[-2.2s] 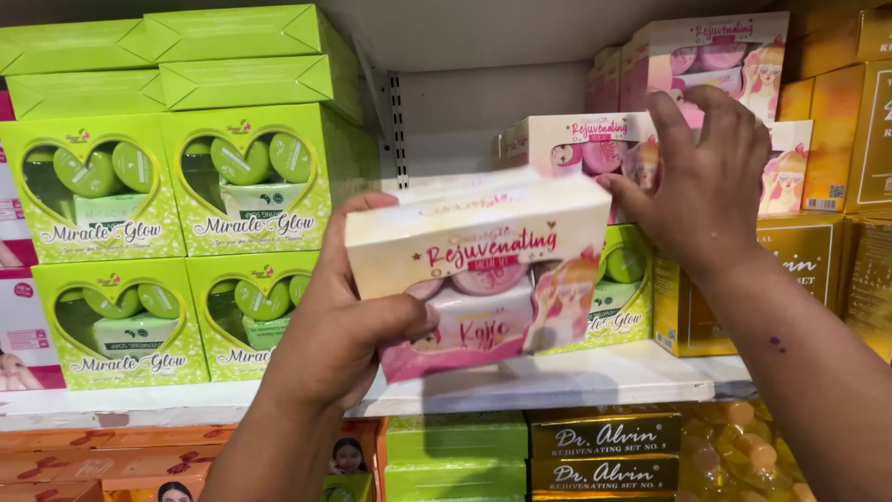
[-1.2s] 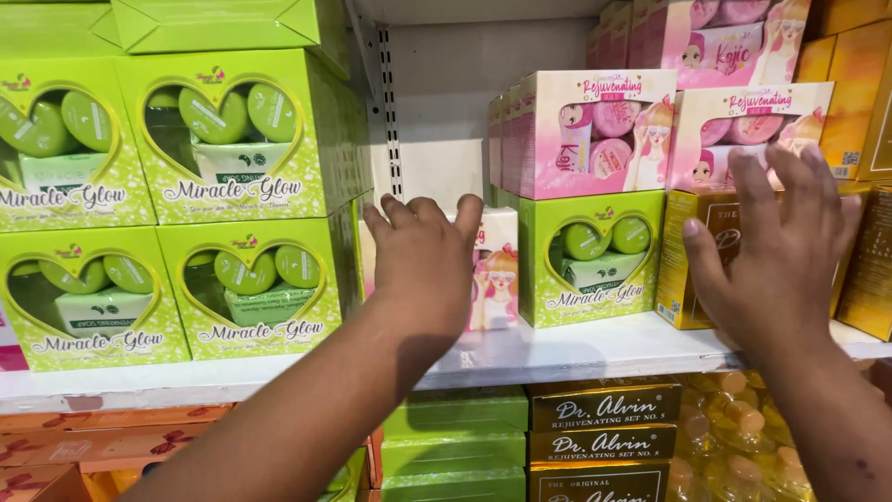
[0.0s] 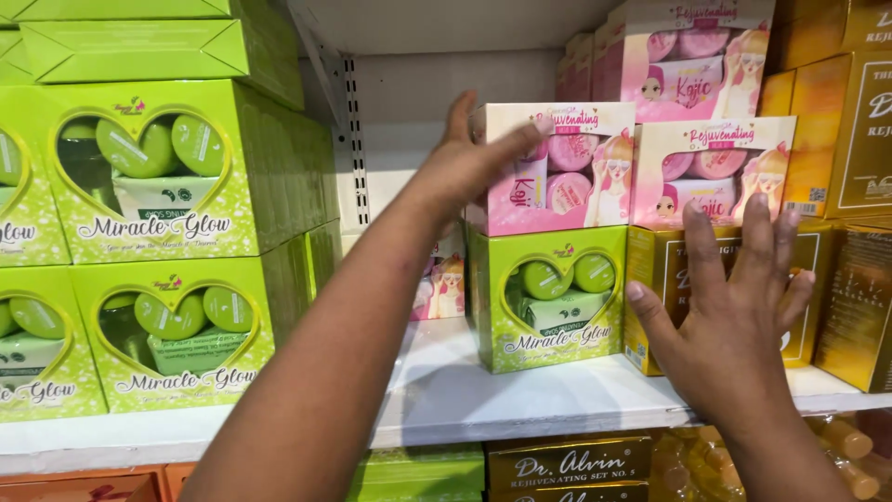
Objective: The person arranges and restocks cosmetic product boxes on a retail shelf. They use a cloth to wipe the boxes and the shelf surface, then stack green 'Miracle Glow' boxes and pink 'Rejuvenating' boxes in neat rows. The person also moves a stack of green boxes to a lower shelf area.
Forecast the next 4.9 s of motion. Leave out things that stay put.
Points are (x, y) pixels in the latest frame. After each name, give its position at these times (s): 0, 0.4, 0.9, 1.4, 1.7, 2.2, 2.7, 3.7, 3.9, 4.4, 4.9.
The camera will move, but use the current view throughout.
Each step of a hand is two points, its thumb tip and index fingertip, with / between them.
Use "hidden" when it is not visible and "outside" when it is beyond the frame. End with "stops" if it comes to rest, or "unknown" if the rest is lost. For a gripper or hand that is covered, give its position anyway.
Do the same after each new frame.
bunch of pink Rejuvenating boxes: (555, 167) (551, 165) (506, 152) (254, 318) (311, 385) (372, 349) (386, 309) (379, 326) stops
bunch of pink Rejuvenating boxes: (690, 59) (690, 59) (690, 59) (690, 59) (690, 59) (690, 59) (690, 59) (690, 64) (693, 66) (699, 60) (660, 40)
left hand: (528, 122)/(460, 98) (538, 159)/(480, 105) (489, 140)/(440, 94) (339, 254)/(268, 153) (355, 349)/(304, 262) (380, 312)/(399, 214) (380, 302)/(407, 238) (665, 78)/(642, 71) (673, 72)/(663, 66) (660, 67)/(585, 9) (620, 50)/(543, 17)

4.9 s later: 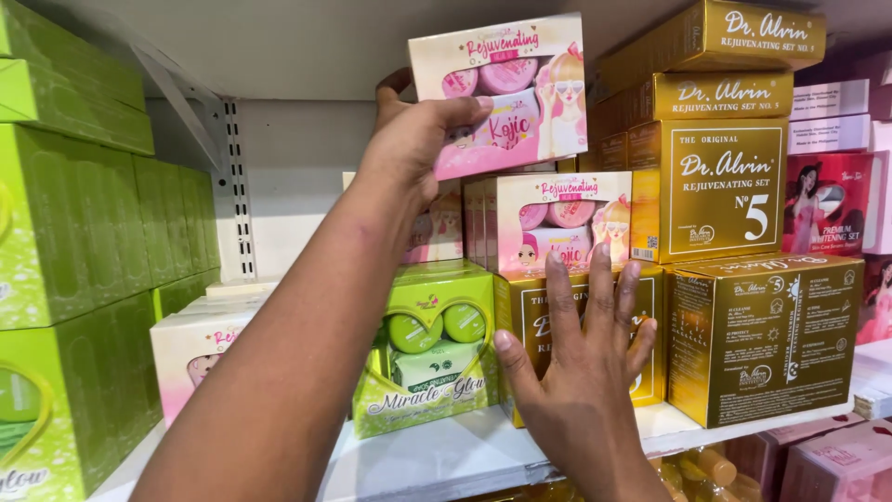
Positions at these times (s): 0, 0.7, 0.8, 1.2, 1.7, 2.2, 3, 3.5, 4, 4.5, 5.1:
bunch of pink Rejuvenating boxes: (499, 98) (229, 188) (218, 219) (266, 213) (269, 217) (296, 231) (300, 238) (286, 237) (287, 225) stops
bunch of pink Rejuvenating boxes: (560, 223) (560, 223) (560, 223) (560, 223) (560, 223) (560, 223) (560, 223) (560, 223) (560, 223) (582, 212) (601, 208)
left hand: (482, 105)/(420, 71) (233, 197)/(137, 92) (250, 231)/(129, 117) (291, 211)/(226, 166) (281, 213)/(253, 188) (283, 233)/(252, 202) (284, 251)/(262, 176) (299, 250)/(285, 164) (292, 231)/(297, 165) (318, 240)/(296, 166) (463, 198)/(425, 116)
right hand: (502, 338)/(558, 259) (405, 307)/(416, 207) (359, 285)/(344, 184) (312, 251)/(304, 169) (229, 315)/(272, 262) (201, 338)/(256, 309) (256, 349)/(274, 308) (468, 228)/(471, 183) (513, 196)/(511, 147) (508, 214)/(504, 165) (578, 239)/(504, 159)

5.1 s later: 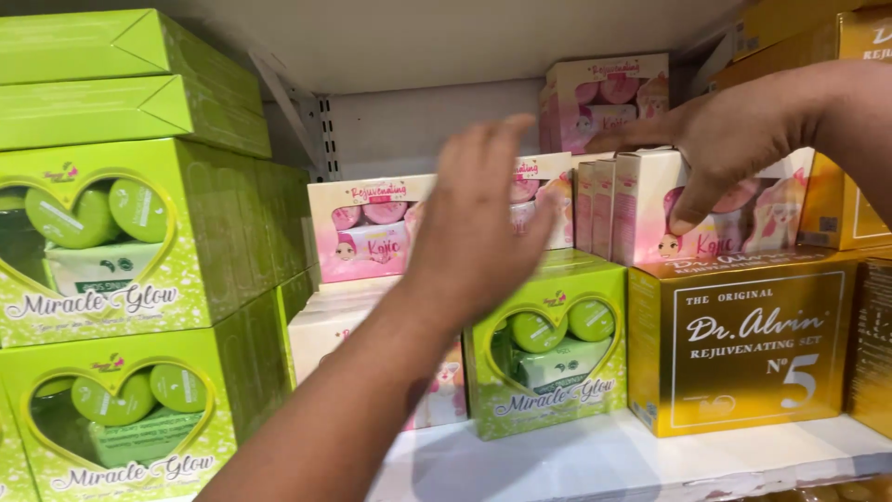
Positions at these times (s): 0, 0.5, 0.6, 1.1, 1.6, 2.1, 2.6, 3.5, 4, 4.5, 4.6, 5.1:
bunch of pink Rejuvenating boxes: (716, 204) (696, 210) (698, 209) (660, 152) (396, 208) (350, 265) (344, 277) (343, 268) stops
pair of pink Rejuvenating boxes: (530, 202) (530, 202) (530, 202) (530, 202) (530, 202) (530, 202) (530, 202) (530, 202) (517, 207) (525, 208) (520, 214) (529, 159)
left hand: (555, 201)/(512, 116) (669, 235)/(586, 140) (667, 241)/(613, 154) (620, 185)/(568, 109) (372, 220)/(362, 127) (345, 274)/(271, 164) (352, 277)/(328, 190) (546, 184)/(527, 134) (511, 226)/(490, 205) (502, 221)/(496, 190) (500, 225)/(496, 190) (503, 150)/(511, 88)
right hand: (682, 236)/(590, 150) (721, 246)/(629, 131) (715, 239)/(623, 128) (690, 163)/(645, 38) (451, 223)/(514, 66) (401, 285)/(447, 152) (439, 268)/(463, 142) (617, 370)/(665, 269) (625, 374)/(682, 266) (637, 358)/(698, 250) (651, 315)/(713, 207) (631, 246)/(672, 168)

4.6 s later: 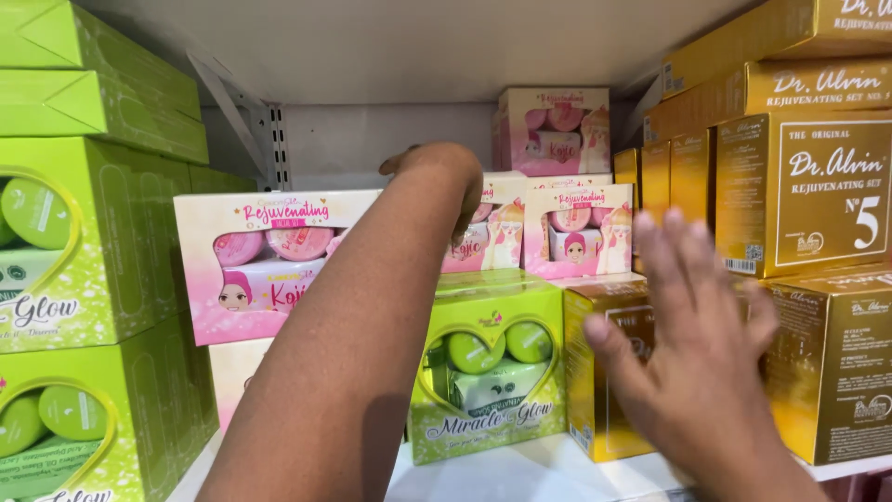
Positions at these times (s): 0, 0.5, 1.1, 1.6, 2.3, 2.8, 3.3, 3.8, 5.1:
pair of pink Rejuvenating boxes: (471, 223) (474, 170) (362, 106) (287, 122) (264, 142) (254, 157) (259, 167) (259, 171) (221, 170)
pink Rejuvenating box: hidden (418, 235) (418, 235) (418, 235) (418, 235) (418, 235) (418, 235) (418, 235) (447, 206)
left hand: (452, 234)/(451, 199) (456, 159)/(466, 99) (415, 173)/(440, 24) (327, 159)/(338, 61) (336, 186)/(310, 90) (306, 195)/(323, 112) (309, 197)/(329, 115) (331, 170)/(347, 122) (462, 182)/(443, 156)
right hand: (585, 324)/(644, 220) (569, 256)/(609, 183) (568, 254)/(604, 182) (548, 255)/(591, 171) (556, 303)/(590, 227) (557, 310)/(590, 238) (567, 316)/(592, 248) (575, 343)/(619, 253) (570, 370)/(611, 284)

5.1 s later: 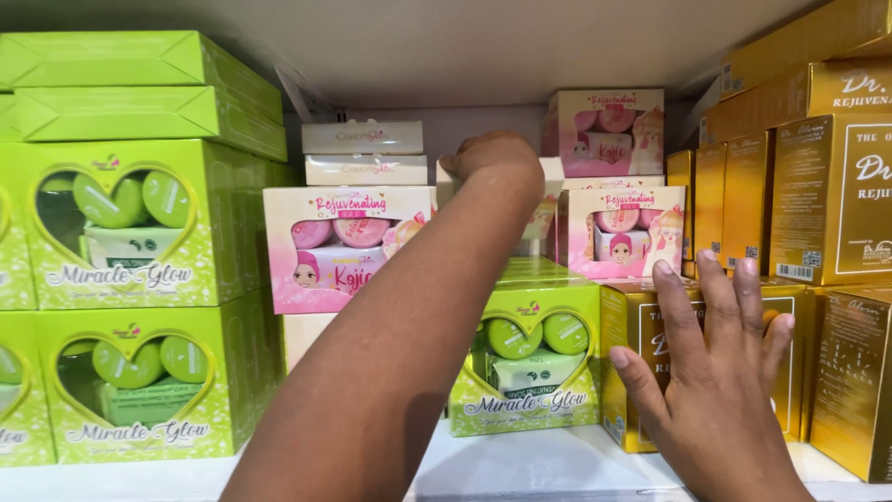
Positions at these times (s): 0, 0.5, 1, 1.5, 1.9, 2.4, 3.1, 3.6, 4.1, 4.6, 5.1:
pink Rejuvenating box: (505, 192) (521, 100) (364, 85) (366, 99) (361, 100) (362, 105) (375, 102) stops
pair of pink Rejuvenating boxes: (608, 134) (608, 134) (608, 134) (608, 134) (608, 134) (608, 134) (608, 134) (604, 121) (612, 118) (596, 123) (641, 130)
left hand: (517, 175)/(499, 151) (495, 101)/(559, 51) (362, 106)/(390, 79) (384, 100)/(393, 74) (374, 104)/(380, 72) (371, 108)/(365, 85) (597, 129)/(570, 118) (598, 137)/(553, 123) (596, 136)/(585, 126) (578, 147)/(515, 108) (536, 176)/(531, 72)
right hand: (619, 354)/(664, 272) (617, 354)/(660, 272) (630, 350)/(675, 268) (489, 273)/(514, 175) (524, 256)/(576, 146) (636, 262)/(696, 189) (646, 364)/(684, 282) (594, 414)/(593, 363) (605, 410)/(586, 354) (622, 405)/(597, 351) (607, 450)/(618, 337)

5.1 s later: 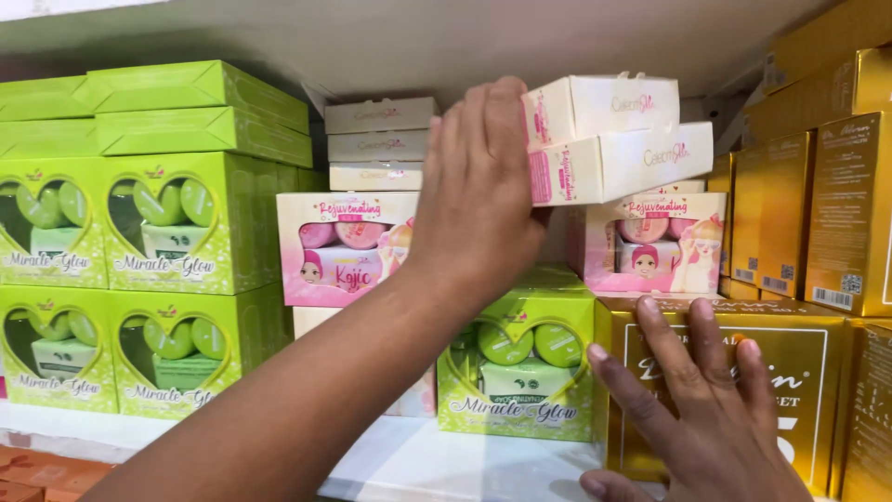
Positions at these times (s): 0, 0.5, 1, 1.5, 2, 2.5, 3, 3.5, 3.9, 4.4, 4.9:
pair of pink Rejuvenating boxes: (613, 139) (406, 78) (376, 108) (358, 125) (349, 136) (296, 139) (306, 143) (286, 137) stops
gold Dr. Alvin No. 5 box: (722, 402) (722, 402) (722, 402) (722, 402) (722, 402) (722, 402) (722, 402) (722, 402) (683, 409) (601, 425) outside
left hand: (527, 185)/(504, 82) (386, 147)/(307, 20) (342, 161)/(326, 41) (315, 206)/(302, 72) (310, 171)/(313, 134) (420, 189)/(380, 85) (423, 213)/(372, 118) (463, 324)/(475, 253) (492, 352)/(492, 278) (561, 399)/(500, 281) outside/(767, 54)
right hand: (588, 478)/(605, 359) (596, 455)/(613, 337) (590, 441)/(602, 329) (593, 443)/(615, 324) (431, 369)/(449, 269) (383, 339)/(399, 250) (601, 337)/(667, 251) (553, 387)/(618, 281) (560, 399)/(617, 317) outside/(863, 477) outside

